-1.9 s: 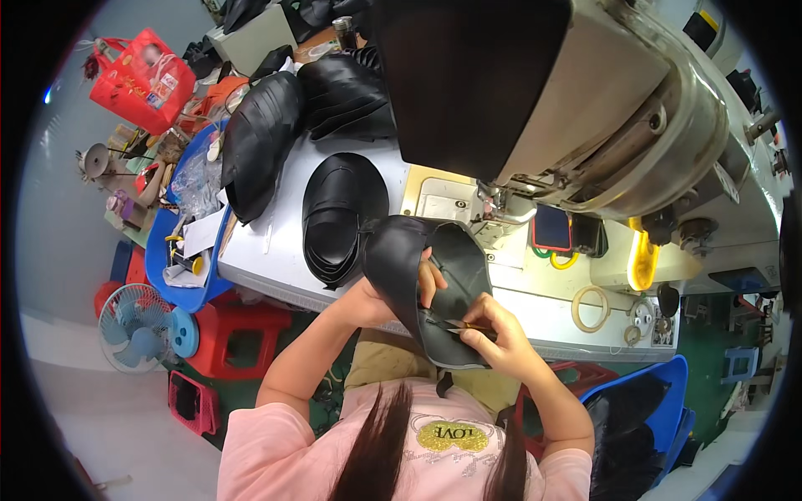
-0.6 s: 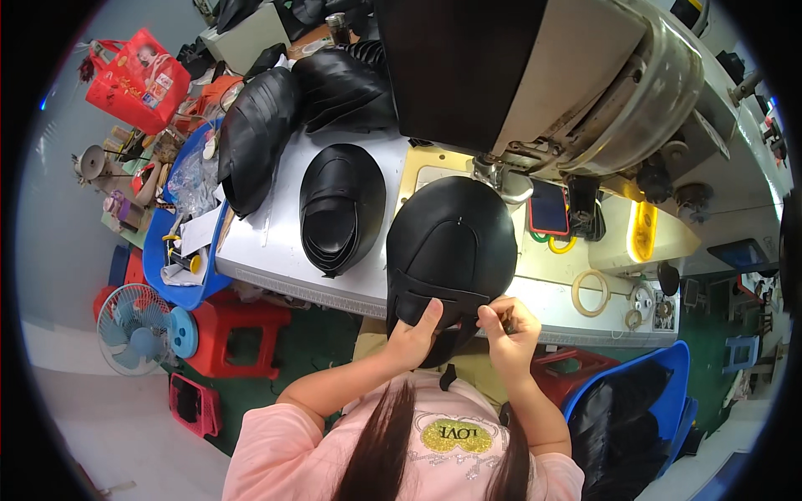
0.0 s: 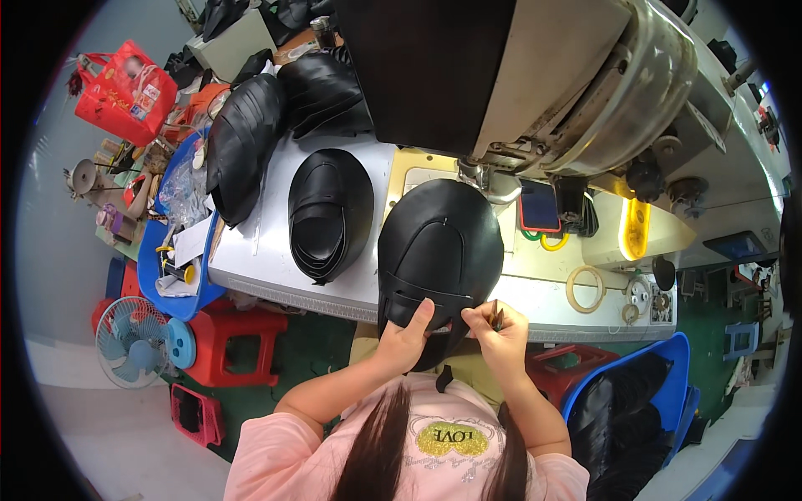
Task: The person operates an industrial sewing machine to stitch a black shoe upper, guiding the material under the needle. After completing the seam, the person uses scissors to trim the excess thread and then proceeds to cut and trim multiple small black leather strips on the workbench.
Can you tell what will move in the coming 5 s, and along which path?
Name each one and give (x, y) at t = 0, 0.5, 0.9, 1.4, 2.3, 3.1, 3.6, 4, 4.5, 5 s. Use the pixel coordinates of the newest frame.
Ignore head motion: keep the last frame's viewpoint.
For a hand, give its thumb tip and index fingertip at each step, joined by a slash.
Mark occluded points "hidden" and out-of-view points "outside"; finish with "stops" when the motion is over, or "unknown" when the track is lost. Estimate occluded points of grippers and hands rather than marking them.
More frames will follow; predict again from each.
black leather shoe upper: (439, 263) (458, 274) (476, 286) (472, 304) (451, 291) (485, 245) (480, 242) (478, 233) (482, 231) (484, 231)
thread snips: (496, 317) hidden hidden hidden hidden (535, 246) (536, 237) (534, 230) hidden hidden
left hand: (425, 299)/(434, 281) (434, 303)/(444, 286) (376, 280)/(395, 271) (413, 312)/(438, 292) (429, 313)/(438, 308) (458, 213)/(467, 202) (458, 204)/(469, 196) (454, 191)/(463, 190) (453, 183)/(461, 184) (457, 181)/(463, 180)
right hand: (462, 313)/(469, 321) (472, 323)/(467, 285) (504, 328)/(489, 282) (513, 340)/(499, 293) (461, 312)/(453, 278) (505, 245)/(506, 230) (502, 239)/(505, 229) (500, 233)/(506, 224) unknown

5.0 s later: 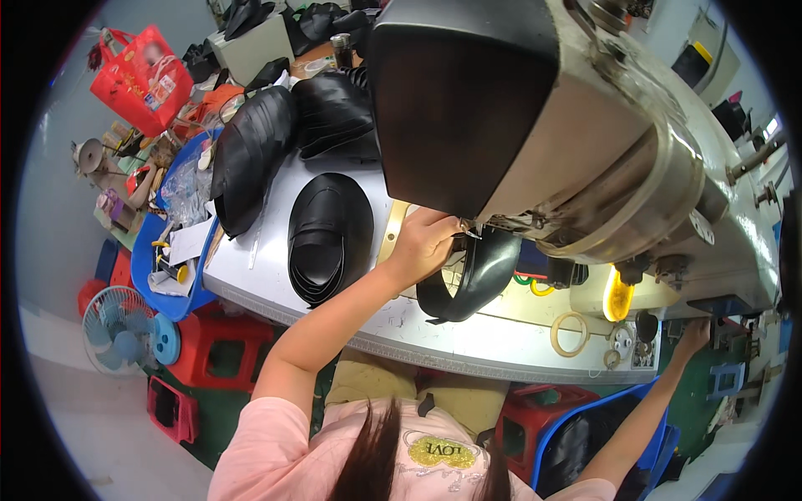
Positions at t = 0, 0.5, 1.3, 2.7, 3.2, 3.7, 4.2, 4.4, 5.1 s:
black leather shoe upper: (476, 276) (467, 281) (422, 269) (429, 272) (432, 273) (411, 268) (426, 271) (431, 270) (435, 270)
thread snips: hidden hidden hidden (480, 272) (522, 275) hidden hidden hidden (487, 257)
left hand: (455, 225)/(461, 226) (455, 244)/(458, 239) (397, 227)/(417, 219) (405, 231)/(421, 220) (411, 231)/(424, 221) (394, 230)/(410, 218) (399, 236)/(416, 223) (408, 235)/(423, 223) (415, 235)/(427, 224)
right hand: (707, 314)/(711, 312) (637, 324)/(633, 326) (472, 269)/(476, 254) (471, 263)/(473, 280) (512, 280)/(517, 264) (626, 254)/(678, 261) (605, 289)/(641, 299) (511, 288)/(518, 277) (492, 262)/(492, 242)

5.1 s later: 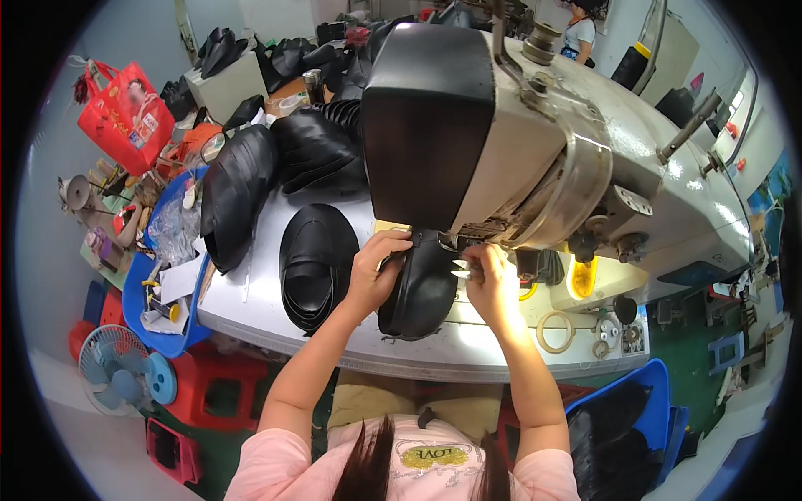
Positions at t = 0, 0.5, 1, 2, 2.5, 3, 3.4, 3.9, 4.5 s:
black leather shoe upper: (420, 286) (416, 285) (409, 290) (436, 300) (442, 294) (449, 286) stops
thread snips: (466, 268) hidden hidden (500, 267) (479, 300) (505, 296) (504, 281) (507, 290) (502, 298)
left hand: (398, 256)/(408, 244) (389, 253)/(403, 243) (379, 261)/(393, 252) (407, 297)/(422, 289) (429, 301)/(441, 290) (430, 299)/(441, 288) (435, 278)/(442, 267) (432, 274)/(443, 262) (429, 269)/(443, 259)
right hand: (472, 272)/(469, 254) (763, 241)/(756, 243) (688, 298)/(690, 294) (488, 261)/(489, 250) (468, 305)/(483, 299) (484, 286)/(489, 276) (491, 268)/(499, 255) (482, 282)/(485, 266) (495, 285)/(494, 269)

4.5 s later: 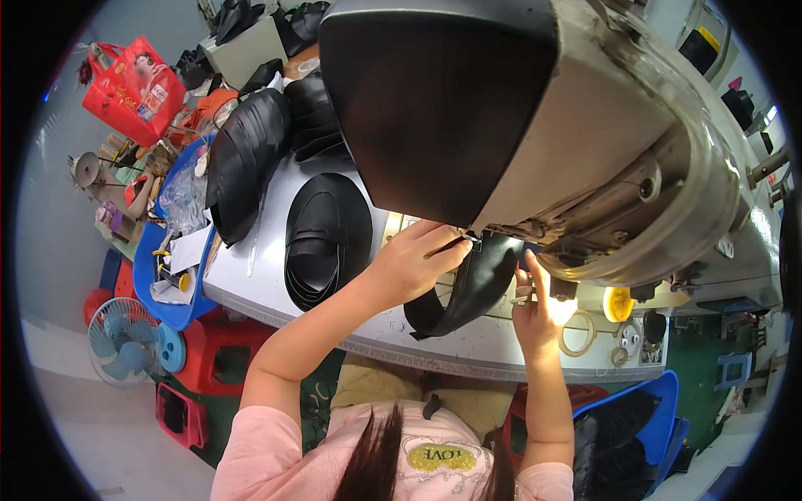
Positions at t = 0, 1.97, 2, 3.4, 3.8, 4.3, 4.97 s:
thread snips: (526, 298) hidden hidden (639, 363) (639, 362) hidden hidden
left hand: (448, 257)/(464, 248) (449, 231)/(456, 229) (449, 231)/(456, 229) (454, 242)/(462, 242) stops

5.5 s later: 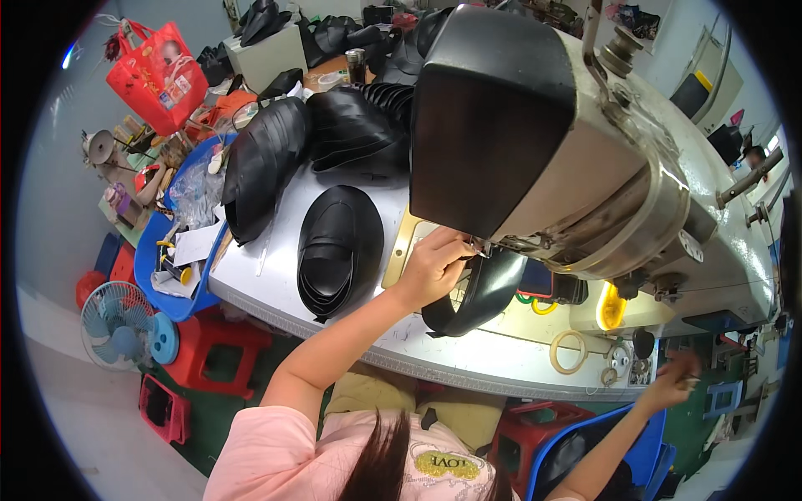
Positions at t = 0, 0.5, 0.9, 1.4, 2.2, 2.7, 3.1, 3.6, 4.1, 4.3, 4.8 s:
black leather shoe upper: (482, 288) (421, 292) (417, 298) (388, 333) (394, 333) (395, 329) (389, 325) (333, 254) (332, 245) (329, 244) (337, 188)
thread snips: (687, 380) (492, 345) (460, 330) (471, 338) (445, 330) (444, 328) (450, 325) (460, 336) stops
nested stack of black shoe uppers: (340, 250) (340, 250) (340, 250) (340, 250) (340, 250) (340, 250) (340, 250) (340, 250) (340, 250) (325, 251) (331, 196)
left hand: (461, 254)/(473, 249) (402, 323)/(416, 306) (405, 337)/(416, 323) (392, 307)/(393, 287) (392, 288)/(412, 300) (388, 295)/(403, 301) (379, 317)/(380, 291) (335, 279)/(351, 239) (346, 311)/(341, 281) (352, 310)/(336, 289) (362, 282)/(340, 280)
right hand: (682, 358)/(684, 351) (481, 355)/(488, 336) (448, 336)/(467, 329) (461, 343)/(475, 338) (437, 336)/(452, 325) (433, 332)/(451, 322) (441, 327)/(457, 326) (454, 339)/(467, 335) (454, 344)/(467, 340) stops

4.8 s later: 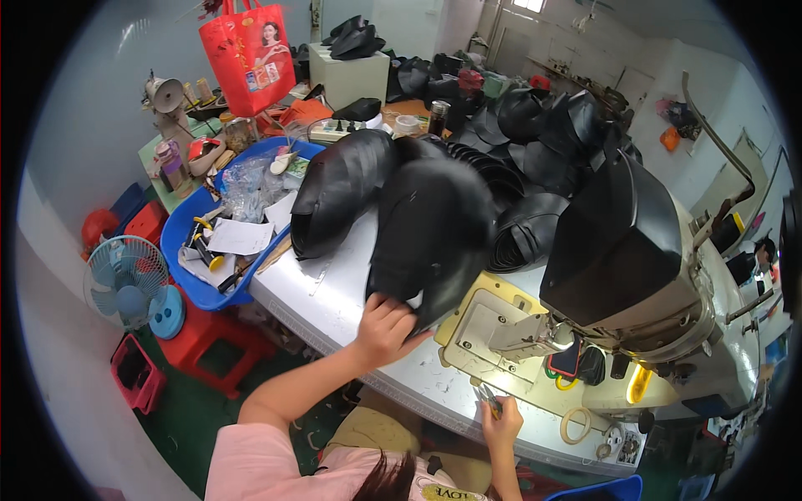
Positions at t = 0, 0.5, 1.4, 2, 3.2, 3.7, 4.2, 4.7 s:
black leather shoe upper: (429, 240) (516, 230) hidden hidden hidden hidden hidden hidden
thread snips: (490, 401) (490, 401) (523, 407) (591, 371) hidden (553, 408) (527, 432) (447, 410)
nested stack of black shoe uppers: (429, 248) (517, 233) hidden hidden hidden hidden hidden hidden
bundle of black leather strips: (593, 364) (593, 364) (593, 364) (593, 364) hidden (540, 397) (523, 400) (430, 384)
white tie band: hidden hidden hidden hidden hidden (536, 393) (516, 403) (426, 398)
left hand: (428, 332)/(411, 326) (485, 289)/(487, 278) (457, 296)/(462, 270) (558, 363)/(567, 339) (571, 379)/(580, 344) (545, 413)/(547, 374) (520, 416)/(520, 409) (432, 383)/(445, 374)
right hand: (485, 404)/(497, 402) (486, 403)/(498, 402) (518, 400)/(527, 400) (590, 376)/(593, 371) (581, 349)/(600, 351) (546, 396)/(544, 391) (522, 417)/(526, 420) (445, 409)/(446, 403)

